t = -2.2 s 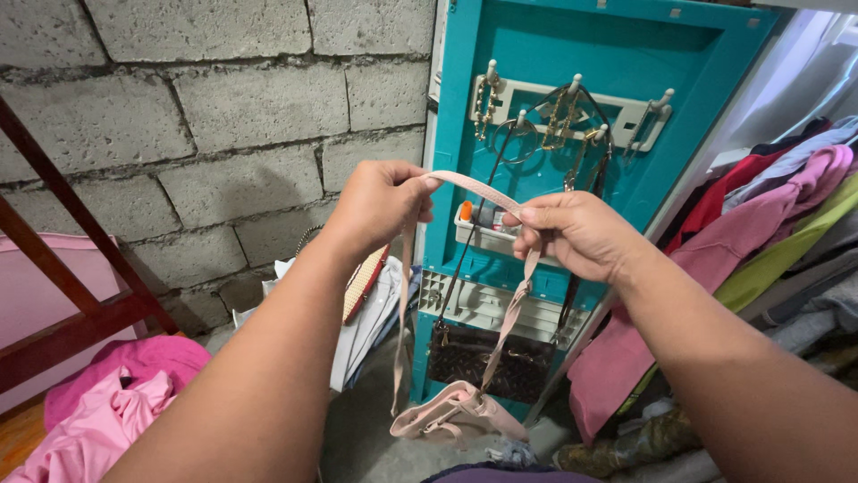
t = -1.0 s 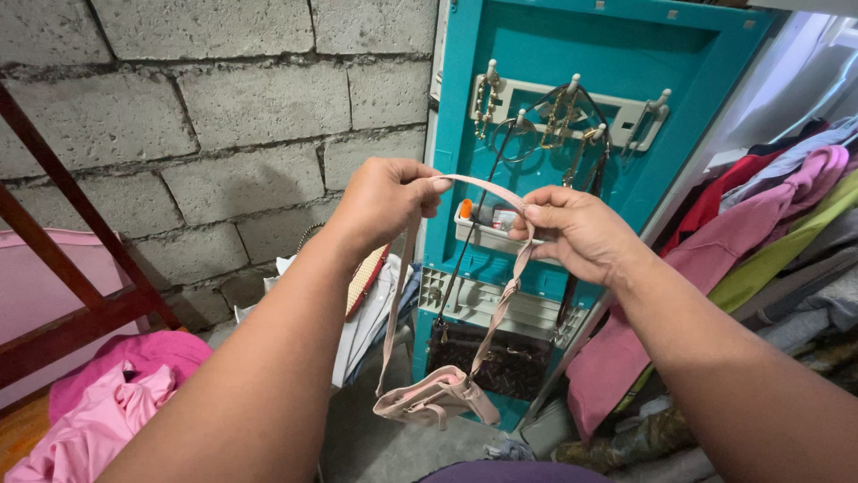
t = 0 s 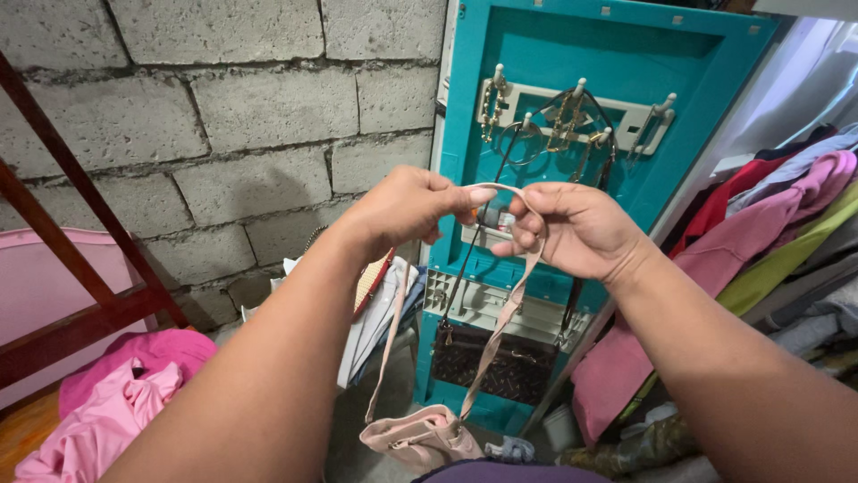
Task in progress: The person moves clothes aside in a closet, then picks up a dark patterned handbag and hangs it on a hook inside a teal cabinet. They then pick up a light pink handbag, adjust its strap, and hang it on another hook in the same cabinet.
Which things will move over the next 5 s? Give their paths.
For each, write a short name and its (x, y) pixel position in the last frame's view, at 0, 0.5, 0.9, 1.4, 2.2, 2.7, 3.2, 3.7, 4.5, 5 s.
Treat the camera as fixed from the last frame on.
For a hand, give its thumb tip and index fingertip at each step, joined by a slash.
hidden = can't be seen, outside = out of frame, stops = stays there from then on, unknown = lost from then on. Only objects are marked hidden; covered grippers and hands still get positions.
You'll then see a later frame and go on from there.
light pink handbag: (421, 439) (433, 425) (422, 432) (434, 430) (443, 418) (453, 412) (489, 407) stops
left hand: (484, 189)/(463, 220) (498, 178)/(474, 216) (464, 151)/(450, 185) (430, 193)/(422, 191) (427, 161)/(425, 175) (415, 185)/(424, 182) (406, 212)/(401, 207) (455, 280)/(450, 280) (447, 248)/(449, 243) (411, 202)/(414, 195)
right hand: (535, 191)/(519, 208) (508, 309)/(478, 293) (496, 323)/(484, 314) (503, 315)/(491, 305) (506, 290)/(504, 282) (514, 283)/(516, 274) (527, 264)/(538, 262) (536, 258)/(546, 254) (542, 255)/(543, 244) (547, 253)/(557, 255)

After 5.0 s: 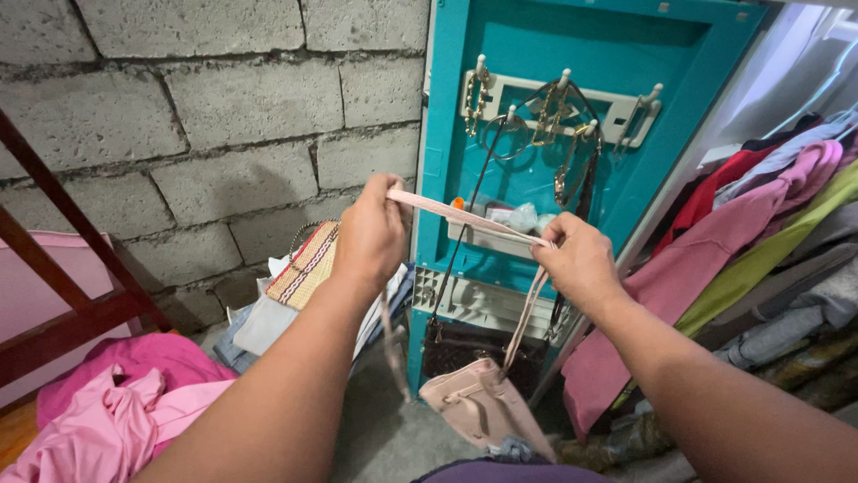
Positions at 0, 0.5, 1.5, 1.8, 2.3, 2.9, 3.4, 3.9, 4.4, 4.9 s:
light pink handbag: (483, 407) (466, 405) (468, 411) (455, 414) (462, 424) (484, 458) (515, 452) (501, 449) (484, 400) (450, 384)
left hand: (395, 195)/(398, 188) (444, 165)/(451, 159) (396, 234)/(411, 238) (440, 227)/(454, 232) (409, 276)/(399, 282) (450, 274)/(443, 280) (480, 228)/(476, 234) (520, 210)/(515, 211) (496, 184)/(491, 184) (495, 186)/(486, 177)
right hand: (535, 246)/(546, 247) (528, 252)/(555, 257) (566, 193)/(588, 203) (541, 188)/(566, 193) (597, 162)/(620, 171) (596, 229)/(606, 221) (591, 239)/(584, 233) (579, 220)/(567, 214) (549, 217)/(551, 217) (557, 174)/(568, 171)

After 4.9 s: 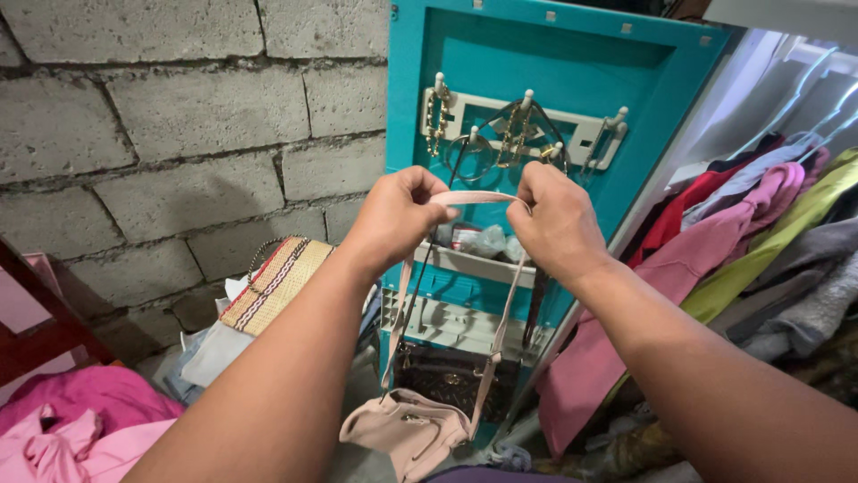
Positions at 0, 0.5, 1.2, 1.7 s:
light pink handbag: (406, 429) (391, 413) (398, 405) (386, 397)
left hand: (454, 212)/(444, 203) (387, 154)/(364, 172) (362, 212)/(371, 203) (381, 249)/(386, 257)
right hand: (517, 200)/(528, 198) (521, 203)/(521, 194) (540, 179)/(537, 173) (586, 170)/(581, 165)

